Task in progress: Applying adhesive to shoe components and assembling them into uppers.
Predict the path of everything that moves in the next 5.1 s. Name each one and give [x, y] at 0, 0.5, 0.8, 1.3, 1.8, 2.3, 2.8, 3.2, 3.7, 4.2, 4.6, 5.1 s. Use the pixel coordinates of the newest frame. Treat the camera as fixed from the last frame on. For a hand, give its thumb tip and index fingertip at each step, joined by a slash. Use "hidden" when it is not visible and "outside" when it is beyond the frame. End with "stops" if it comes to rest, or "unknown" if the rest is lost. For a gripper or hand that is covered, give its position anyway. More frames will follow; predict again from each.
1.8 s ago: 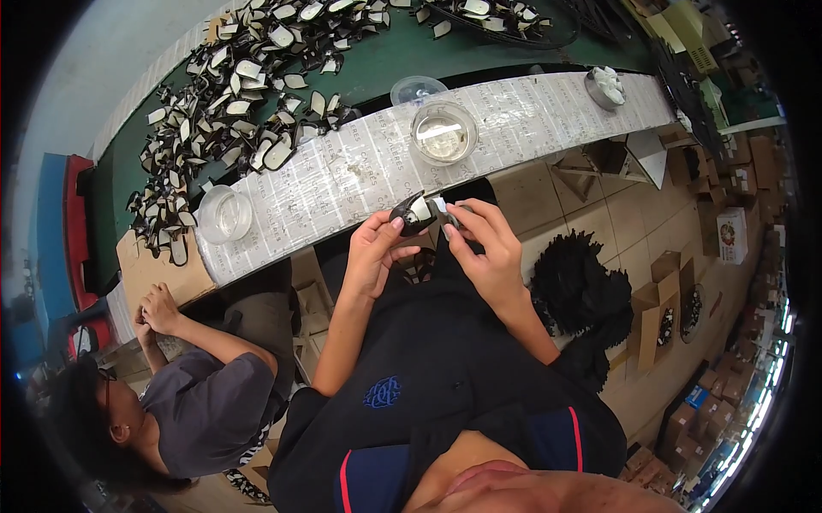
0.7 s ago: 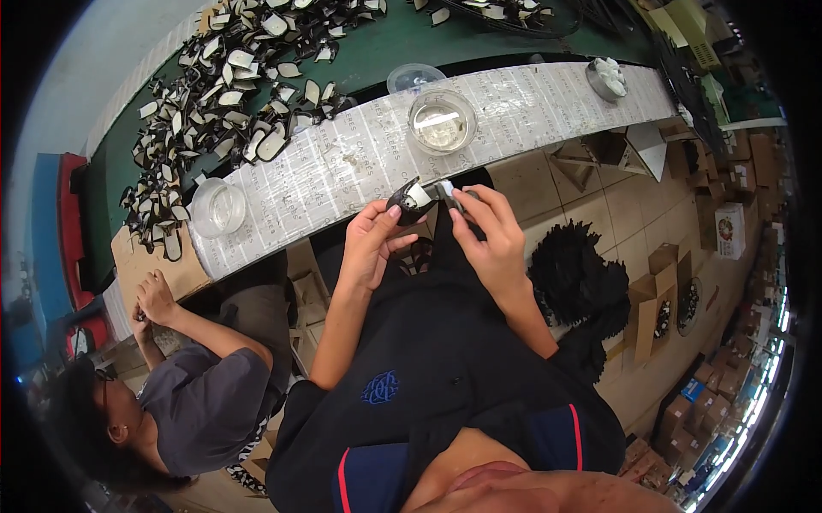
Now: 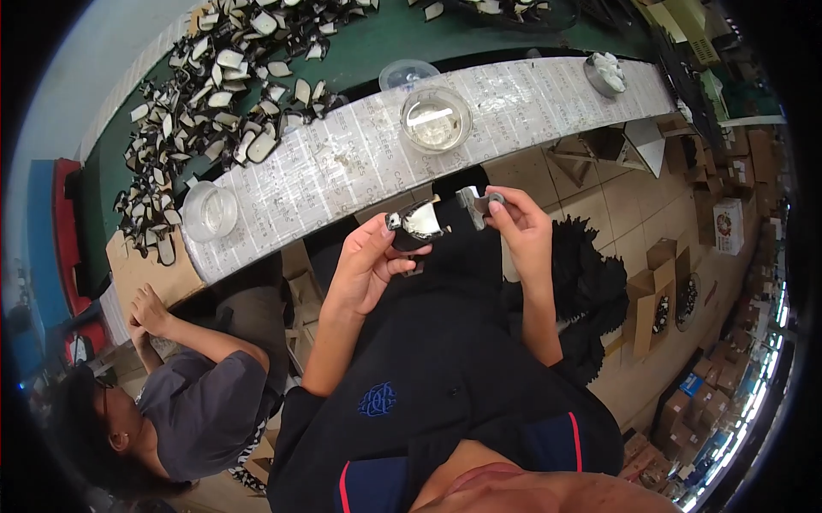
metal clip tool with white pad: [477, 205] [445, 225] [442, 225] [444, 221] [444, 219] [440, 221] [440, 221] [453, 220] [436, 217] [441, 216] [429, 221] [443, 223]
black shoe heel with white inside: [416, 224] [459, 277] [465, 281] [474, 277] [475, 277] [468, 288] [362, 68] hidden hidden hidden hidden hidden
black shoe heel with white inside: hidden hidden hidden hidden hidden hidden hidden hidden hidden hidden [337, 187] [345, 170]
left hand: [386, 226]/[408, 219] [413, 257]/[449, 254] [424, 257]/[458, 262] [437, 246]/[467, 255] [450, 250]/[465, 266] [448, 264]/[468, 269] [347, 65]/[360, 59] outside [281, 100]/[270, 99] [294, 89]/[289, 70] [358, 193]/[355, 174] [368, 178]/[359, 179]
right hand: [495, 205]/[491, 190] [457, 223]/[455, 215] [454, 223]/[452, 216] [455, 221]/[453, 214] [454, 221]/[453, 214] [453, 221]/[451, 214] [448, 218]/[449, 211] [455, 215]/[454, 209] [440, 216]/[439, 208] [442, 218]/[440, 213] [438, 217]/[435, 212] [452, 216]/[448, 209]

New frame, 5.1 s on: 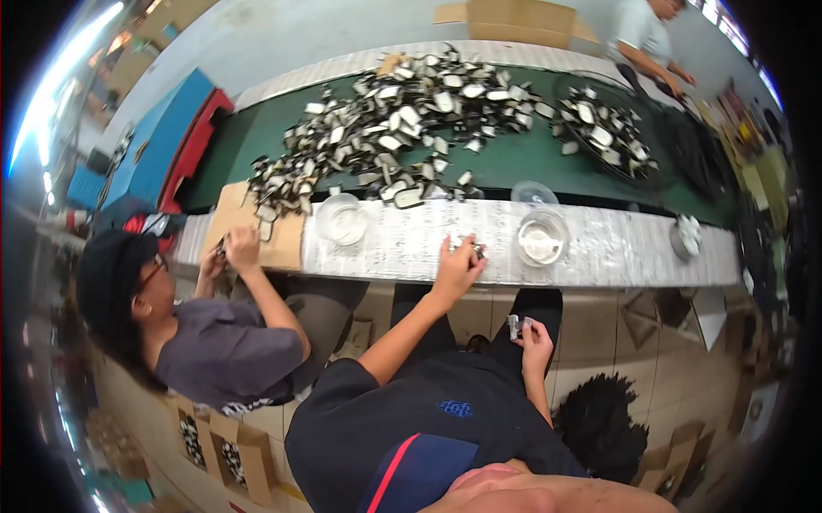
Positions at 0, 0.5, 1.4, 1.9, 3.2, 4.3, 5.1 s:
metal clip tool with white pad: [516, 327] [522, 326] [530, 310] [517, 304] [516, 312] [536, 301] [509, 302]
black shoe heel with white inside: [467, 248] [484, 257] [497, 274] [499, 295] [496, 299] [500, 301] [494, 295]
left hand: [481, 262]/[474, 259] [482, 267]/[491, 259] [488, 281]/[490, 262] [491, 301]/[496, 287] [490, 302]/[495, 294] [488, 298]/[495, 296] [484, 294]/[492, 293]
right hand: [526, 324]/[525, 319] [532, 327]/[531, 321] [535, 324]/[543, 311] [510, 325]/[518, 310] [524, 324]/[534, 309] [538, 315]/[548, 300] [513, 318]/[518, 301]

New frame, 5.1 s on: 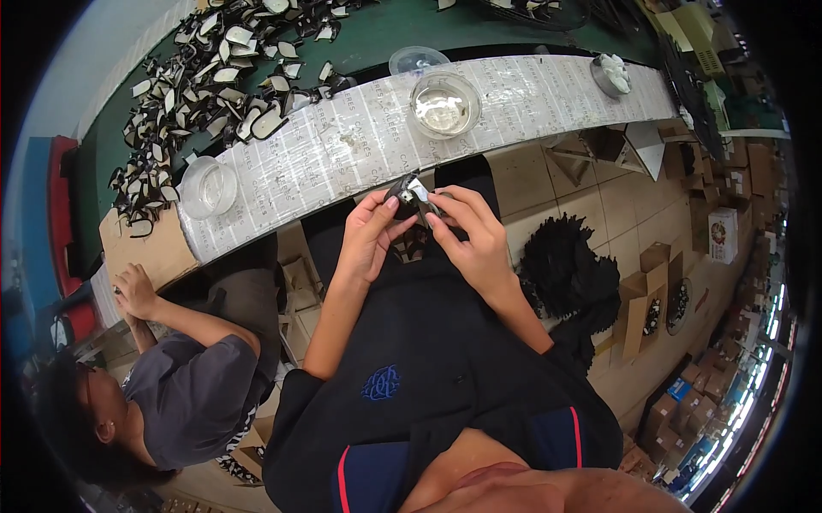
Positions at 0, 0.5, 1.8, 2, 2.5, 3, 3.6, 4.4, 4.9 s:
metal clip tool with white pad: [424, 201] [451, 184] [485, 179] [492, 184] [500, 188] [505, 182] [443, 199] stops
black shoe heel with white inside: [403, 196] [409, 194] [425, 200] [434, 197] [458, 194] [457, 194] [395, 156] hidden hidden
left hand: [391, 200]/[400, 193] [388, 199]/[398, 192] [406, 203]/[415, 196] [416, 199]/[425, 193] [450, 197]/[452, 189] [442, 196]/[449, 181] [397, 160]/[413, 138] [288, 65]/[265, 51] [277, 74]/[274, 63]
right hand: [437, 217]/[435, 197] [457, 203]/[463, 183] [493, 190]/[500, 173] [501, 193]/[505, 177] [503, 204]/[511, 186] [516, 188]/[517, 176] [454, 195]/[454, 190] stops

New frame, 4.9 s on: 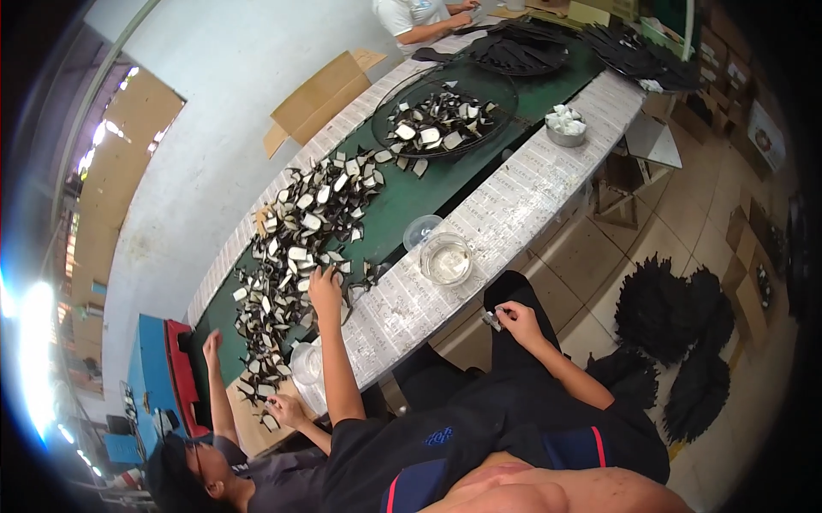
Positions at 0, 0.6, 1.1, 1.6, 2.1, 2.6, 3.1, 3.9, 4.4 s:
metal clip tool with white pad: [493, 318] [496, 317] [497, 318] [497, 318] [500, 316] [502, 313] [505, 311] [448, 307] [438, 318]
black shoe heel with white inside: hidden hidden hidden [382, 314] [400, 296] [406, 304] [413, 311] [429, 315] [431, 320]
left hand: [337, 274]/[333, 267] [341, 286]/[334, 288] [337, 284]/[324, 269] [388, 309]/[383, 305] [392, 291]/[387, 275] [380, 272]/[383, 256] [404, 321]/[408, 315] [417, 322]/[427, 315] [423, 325]/[434, 317]
right hand: [499, 314]/[499, 309] [502, 310]/[501, 307] [503, 309]/[501, 307] [504, 309]/[503, 307] [503, 307]/[505, 303] [501, 305]/[500, 301] [513, 307]/[514, 301] [470, 315]/[461, 300] [450, 334]/[441, 319]

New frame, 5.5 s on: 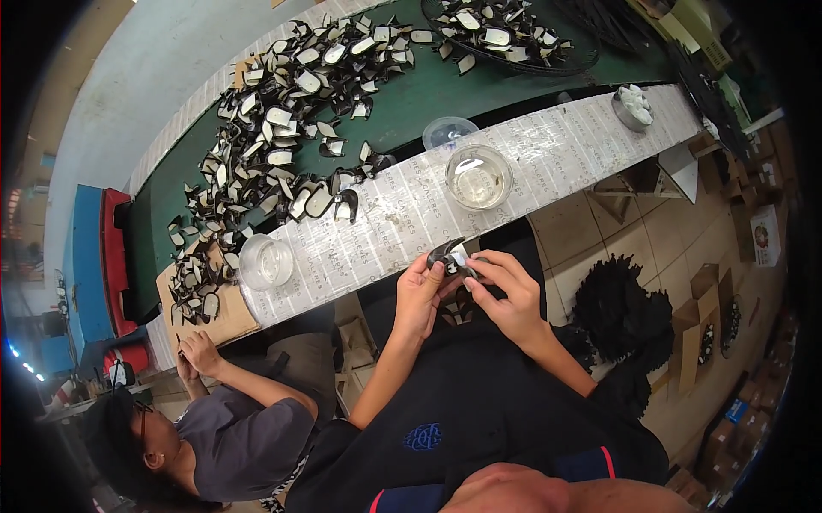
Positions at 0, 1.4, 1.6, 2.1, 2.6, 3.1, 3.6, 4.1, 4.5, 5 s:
metal clip tool with white pad: [464, 263] [482, 249] [499, 242] [537, 253] [536, 256] [537, 256] [535, 256] [545, 255] [482, 279] [478, 285]
black shoe heel with white inside: [446, 256] [453, 260] [454, 261] [467, 317] [490, 362] [488, 375] [482, 387] [460, 273] stops
left hand: [439, 262]/[447, 251] [442, 265]/[452, 255] [440, 264]/[452, 256] [446, 326]/[463, 297] [456, 361]/[492, 336] [453, 368]/[503, 353] [448, 398]/[494, 361] [445, 281]/[458, 265] stops
right hand: [473, 281]/[473, 261] [490, 266]/[493, 246] [508, 260]/[513, 241] [556, 260]/[557, 243] [555, 262]/[555, 245] [555, 262]/[555, 245] [553, 261]/[553, 243] [558, 266]/[564, 246] [496, 296]/[497, 275] [488, 302]/[490, 280]

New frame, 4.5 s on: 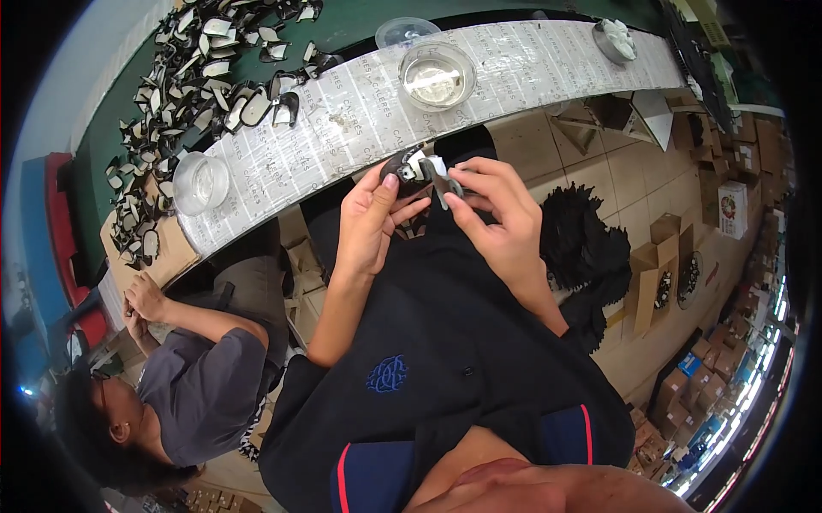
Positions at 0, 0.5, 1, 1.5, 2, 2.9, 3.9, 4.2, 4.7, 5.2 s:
metal clip tool with white pad: [439, 177] [434, 184] [450, 166] [492, 155] [456, 184] [453, 188] [456, 190] [461, 197] [462, 206] [467, 181]
black shoe heel with white inside: [407, 169] [411, 172] [410, 166] [412, 171] [435, 181] [503, 248] [418, 282] [390, 285] [328, 99] hidden
left hand: [389, 175]/[407, 160] [396, 177]/[413, 163] [389, 172]/[408, 159] [384, 171]/[407, 159] [401, 177]/[430, 171] [469, 209]/[515, 224] [407, 288]/[446, 257] [380, 295]/[409, 268] [333, 121]/[339, 71] [332, 39]/[299, 23]
right hand: [456, 198]/[458, 172] [447, 204]/[449, 178] [463, 187]/[467, 164] [501, 167]/[508, 148] [469, 183]/[467, 177] [466, 187]/[464, 181] [469, 193]/[467, 185] [468, 197]/[466, 188] [474, 206]/[473, 196] [480, 182]/[479, 176]

